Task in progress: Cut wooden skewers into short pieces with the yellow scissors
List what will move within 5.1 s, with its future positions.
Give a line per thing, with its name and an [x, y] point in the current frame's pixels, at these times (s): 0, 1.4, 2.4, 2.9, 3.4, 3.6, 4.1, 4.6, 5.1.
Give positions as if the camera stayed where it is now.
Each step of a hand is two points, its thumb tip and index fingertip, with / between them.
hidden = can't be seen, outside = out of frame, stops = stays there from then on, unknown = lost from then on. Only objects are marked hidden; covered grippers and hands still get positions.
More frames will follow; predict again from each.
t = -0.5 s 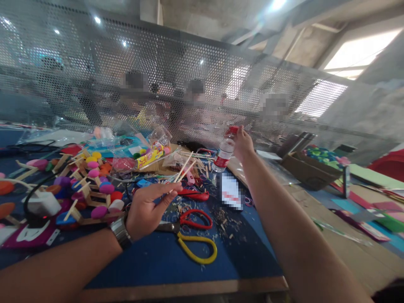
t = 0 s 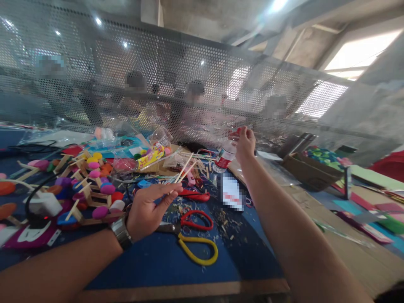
long wooden skewer: [187, 173] [187, 175] [188, 175] [189, 176] [187, 172] [185, 171] [194, 173] [186, 184] [205, 172]
long wooden skewer: [184, 169] [185, 170] [185, 170] [186, 173] [184, 167] [182, 167] [192, 173] [184, 184] [203, 170]
left hand: [175, 192]/[183, 188] [176, 194]/[184, 190] [176, 194]/[185, 190] [178, 195]/[185, 190] [176, 193]/[183, 188] [178, 196]/[184, 188] [184, 207]/[190, 205] [187, 200]/[171, 199] [173, 186]/[180, 180]

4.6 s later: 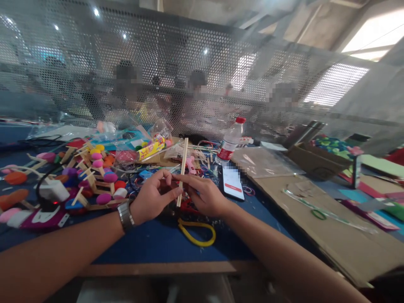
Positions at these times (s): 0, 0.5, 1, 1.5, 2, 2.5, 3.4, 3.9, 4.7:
long wooden skewer: [184, 172] [202, 159] [202, 159] [194, 161] [175, 161] [172, 159] [235, 201] [267, 263] [250, 216]
long wooden skewer: [182, 172] [200, 157] [200, 157] [192, 160] [173, 161] [171, 159] [235, 201] [264, 268] [250, 215]
left hand: [185, 186]/[169, 186] [170, 173]/[178, 168] [169, 171]/[180, 167] [178, 177]/[181, 185] [184, 181]/[179, 189] [182, 179]/[178, 187] [190, 213]/[190, 218] [199, 244]/[199, 247] [194, 225]/[194, 229]
right hand: [188, 186]/[170, 175] [191, 188]/[188, 159] [192, 191]/[187, 162] [194, 189]/[179, 169] [189, 189]/[178, 169] [192, 182]/[189, 182] [214, 162]/[202, 173] [186, 177]/[180, 177] [162, 171]/[168, 172]

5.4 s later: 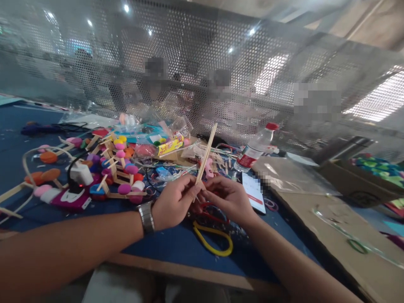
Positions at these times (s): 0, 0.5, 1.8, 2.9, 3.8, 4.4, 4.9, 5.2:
long wooden skewer: [207, 155] [203, 157] [284, 255] [283, 252] [280, 212] [193, 160] [207, 153] [212, 155]
long wooden skewer: [205, 154] [202, 156] [284, 253] [283, 250] [280, 211] [192, 160] [204, 152] [206, 154]
short wooden stick piece: hidden hidden [139, 194] [139, 195] [161, 181] [206, 177] hidden hidden
left hand: [206, 183]/[203, 193] [206, 182]/[201, 192] [226, 255]/[230, 260] [225, 253]/[228, 256] [220, 233]/[222, 235] [203, 177]/[198, 181] [208, 187]/[203, 190] [208, 190]/[203, 194]
right hand: [203, 192]/[205, 189] [202, 193]/[204, 192] [145, 196]/[143, 194] [143, 200]/[145, 197] [165, 185]/[167, 186] [208, 182]/[208, 182] [197, 194]/[205, 198] [199, 193]/[209, 195]

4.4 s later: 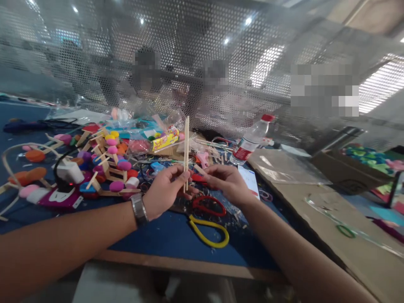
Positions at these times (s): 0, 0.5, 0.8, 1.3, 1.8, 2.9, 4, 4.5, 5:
long wooden skewer: [187, 154] [202, 147] [206, 149] [221, 164] [218, 156] [228, 172] [227, 174] [232, 177] [234, 179]
long wooden skewer: [186, 154] [199, 146] [201, 148] [226, 166] [270, 146] hidden hidden hidden hidden
left hand: [197, 171]/[193, 175] [202, 181]/[198, 184] [203, 184]/[198, 189] [210, 196]/[197, 198] [204, 183]/[196, 188] [198, 177]/[197, 179] [196, 171]/[195, 167] [198, 175]/[190, 167] [199, 177]/[194, 173]
right hand: [203, 176]/[203, 176] [192, 188]/[200, 193] [194, 188]/[204, 189] [201, 179]/[199, 182] [262, 136]/[255, 147] [198, 177]/[196, 178] [211, 175]/[212, 172] [211, 179]/[215, 175] [210, 180]/[211, 176]

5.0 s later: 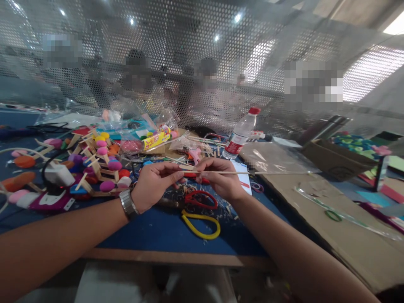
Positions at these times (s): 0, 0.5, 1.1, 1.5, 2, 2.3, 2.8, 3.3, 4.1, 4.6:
short wooden stick piece: [186, 167] [186, 170] [192, 179] [190, 180] [189, 179] [190, 176] [188, 172] stops
left hand: [187, 173]/[184, 170] [185, 168]/[182, 173] [186, 189]/[183, 195] [183, 192]/[179, 197] [183, 187]/[183, 184] [185, 183]/[186, 185] [184, 179]/[183, 184] [187, 179]/[185, 180] [188, 175]/[187, 176] [189, 174]/[185, 175]
right hand: [199, 175]/[199, 172] [199, 176]/[199, 174] [195, 173]/[194, 171] [194, 176]/[194, 175] [198, 175]/[198, 175] [198, 173]/[199, 172] [196, 171]/[192, 165] [194, 170]/[195, 169] [193, 171]/[195, 174] [194, 170]/[197, 174]

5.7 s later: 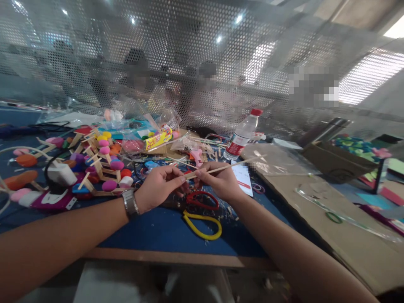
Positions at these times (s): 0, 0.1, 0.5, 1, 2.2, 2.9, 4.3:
short wooden stick piece: [191, 175] [190, 177] [191, 184] stops
left hand: [192, 179]/[186, 182] [192, 181]/[185, 183] [194, 189]/[186, 189] [193, 186]/[186, 188] [198, 186]/[189, 190] [198, 186]/[189, 189] [194, 182]/[187, 187]
right hand: [194, 172]/[198, 179] [193, 174]/[198, 181] [191, 184]/[198, 184] [189, 183]/[195, 184] [196, 172]/[199, 190] [198, 171]/[200, 188] [194, 172]/[200, 190]

